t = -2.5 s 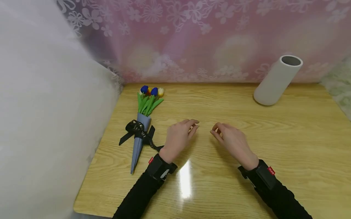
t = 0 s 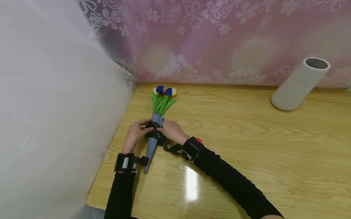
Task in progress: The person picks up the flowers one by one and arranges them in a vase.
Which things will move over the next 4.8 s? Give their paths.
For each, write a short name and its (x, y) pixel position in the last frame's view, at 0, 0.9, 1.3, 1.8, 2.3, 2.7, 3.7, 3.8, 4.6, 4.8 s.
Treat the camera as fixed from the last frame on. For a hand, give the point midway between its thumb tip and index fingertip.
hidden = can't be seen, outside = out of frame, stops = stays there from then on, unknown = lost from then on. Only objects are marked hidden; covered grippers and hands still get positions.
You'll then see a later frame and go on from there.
bunch of artificial tulips: (162, 102) (188, 102) (205, 103) (218, 100) stops
blue-grey wrapping paper cone: (152, 142) (177, 145) (197, 148) (219, 144) (221, 144) (226, 145) stops
black ribbon with white lettering: (155, 130) (180, 133) (198, 133) (216, 131) (217, 131) (215, 128) (216, 130) stops
left hand: (155, 123) (180, 124) (198, 126) (215, 122) (216, 122) (206, 109) (193, 135) (188, 135) (177, 135) (174, 135)
right hand: (163, 131) (188, 135) (206, 136) (224, 132) (225, 128) (233, 122) (239, 135) (245, 135) (255, 136) (259, 134)

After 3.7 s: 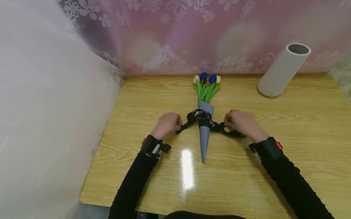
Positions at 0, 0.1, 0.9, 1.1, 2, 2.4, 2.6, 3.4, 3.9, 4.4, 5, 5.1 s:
black ribbon with white lettering: (205, 120) (205, 121) (205, 122) (205, 123) (206, 122) (206, 122) (206, 122) (210, 122) (211, 122) (214, 120) stops
left hand: (182, 127) (178, 127) (167, 128) (163, 128) (156, 122) (193, 117) (199, 119) (184, 118) (161, 111) (149, 109) (202, 110) (208, 110)
right hand: (228, 125) (233, 124) (243, 125) (247, 123) (248, 122) (222, 126) (220, 126) (225, 124) (228, 124) (237, 125) (226, 121) (225, 121)

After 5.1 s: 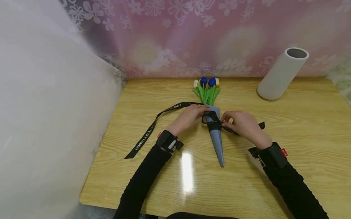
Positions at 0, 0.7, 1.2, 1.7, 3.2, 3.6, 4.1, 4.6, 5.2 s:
black ribbon with white lettering: (214, 123) (209, 123) (204, 125) (205, 126) (204, 125) stops
left hand: (208, 112) (201, 118) (194, 120) (207, 120) (201, 119) (193, 118) (198, 117) (182, 115) (192, 123)
right hand: (224, 123) (231, 121) (258, 120) (230, 114) (211, 125) (226, 119) (209, 121) (235, 116) (222, 120)

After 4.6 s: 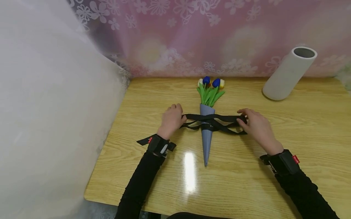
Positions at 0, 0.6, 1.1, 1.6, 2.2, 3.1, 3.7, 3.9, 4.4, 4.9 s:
left hand: (186, 115) (196, 123) (174, 123) (159, 120) (214, 127) (207, 117) (212, 117) (207, 122) (211, 117) (206, 125)
right hand: (239, 116) (226, 120) (257, 117) (259, 120) (218, 129) (212, 122) (209, 121) (212, 118) (209, 120) (220, 111)

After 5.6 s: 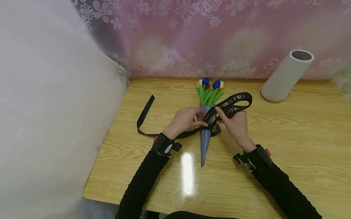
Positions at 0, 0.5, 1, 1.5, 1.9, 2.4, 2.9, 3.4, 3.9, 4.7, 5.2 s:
black ribbon with white lettering: (211, 120) (209, 125) (221, 118) (217, 125) (215, 126) (216, 124) (212, 123) (208, 117) (214, 122) (203, 115) (200, 130)
left hand: (208, 120) (213, 111) (218, 124) (214, 129) (213, 127) (214, 125) (208, 121) (198, 117) (218, 121) (166, 103) (200, 131)
right hand: (218, 111) (214, 118) (261, 97) (267, 126) (260, 130) (221, 126) (216, 126) (237, 125) (222, 124) (231, 126) (207, 131)

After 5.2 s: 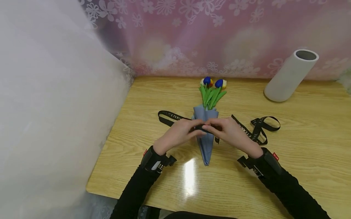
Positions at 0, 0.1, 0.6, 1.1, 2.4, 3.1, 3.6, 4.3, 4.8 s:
blue-grey wrapping paper cone: (206, 135) (206, 135) (206, 135) (206, 135) (205, 129) (210, 129) (208, 130) (208, 128) (209, 125)
black ribbon with white lettering: (201, 127) (200, 124) (184, 119) (190, 122) (225, 130) stops
left hand: (202, 129) (194, 126) (149, 116) (189, 128) (199, 116) (202, 113) (213, 111) (213, 107) (208, 109)
right hand: (209, 129) (212, 130) (237, 130) (234, 138) (209, 110) (229, 110) (221, 115) (216, 107) (223, 99)

